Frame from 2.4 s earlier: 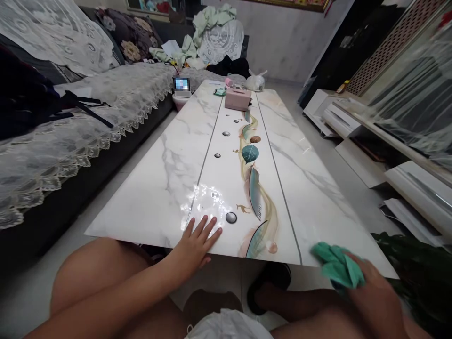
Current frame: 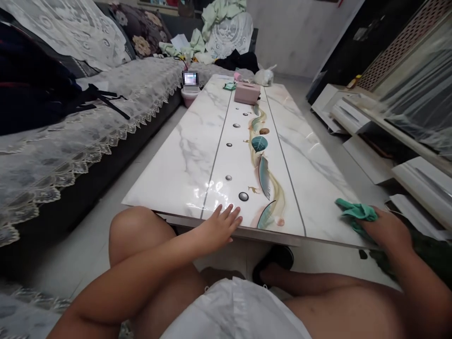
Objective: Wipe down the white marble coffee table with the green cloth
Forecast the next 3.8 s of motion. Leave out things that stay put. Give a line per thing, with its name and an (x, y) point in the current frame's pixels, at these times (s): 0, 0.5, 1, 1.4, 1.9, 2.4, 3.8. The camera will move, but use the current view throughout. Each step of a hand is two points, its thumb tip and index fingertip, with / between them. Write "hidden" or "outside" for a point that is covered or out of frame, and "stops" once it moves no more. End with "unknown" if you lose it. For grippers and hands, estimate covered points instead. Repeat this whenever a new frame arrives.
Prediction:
green cloth: (357, 213) (350, 224) (315, 179) (306, 160) (287, 146) (280, 176) (230, 161)
left hand: (231, 239)/(240, 218) (232, 243)/(240, 220) (234, 249)/(240, 222) (238, 253)/(244, 228) (239, 254)/(244, 229) (237, 252)/(244, 224) (222, 259)/(226, 254)
right hand: (350, 210)/(356, 211) (343, 220)/(352, 227) (311, 178)/(317, 178) (300, 160)/(304, 157) (283, 146)/(288, 145) (277, 178)/(277, 173) (228, 163)/(229, 157)

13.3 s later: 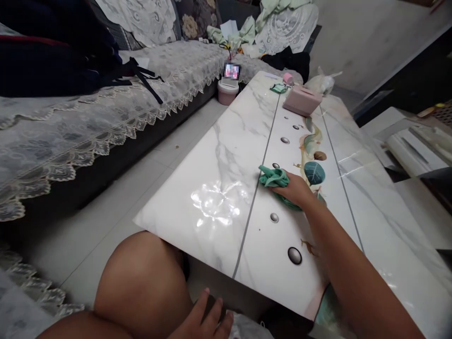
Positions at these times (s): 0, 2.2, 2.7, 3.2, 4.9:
green cloth: (276, 180) hidden (303, 179) (294, 272) (320, 177)

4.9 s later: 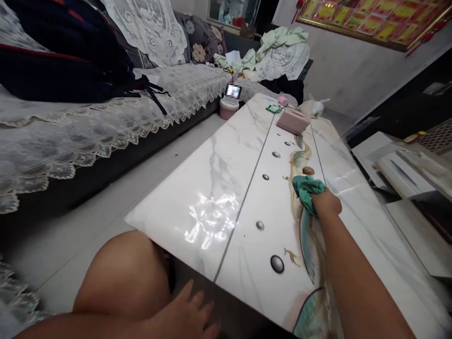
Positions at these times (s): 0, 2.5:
green cloth: (308, 191) (333, 228)
right hand: (307, 190)/(316, 191) (337, 229)/(341, 228)

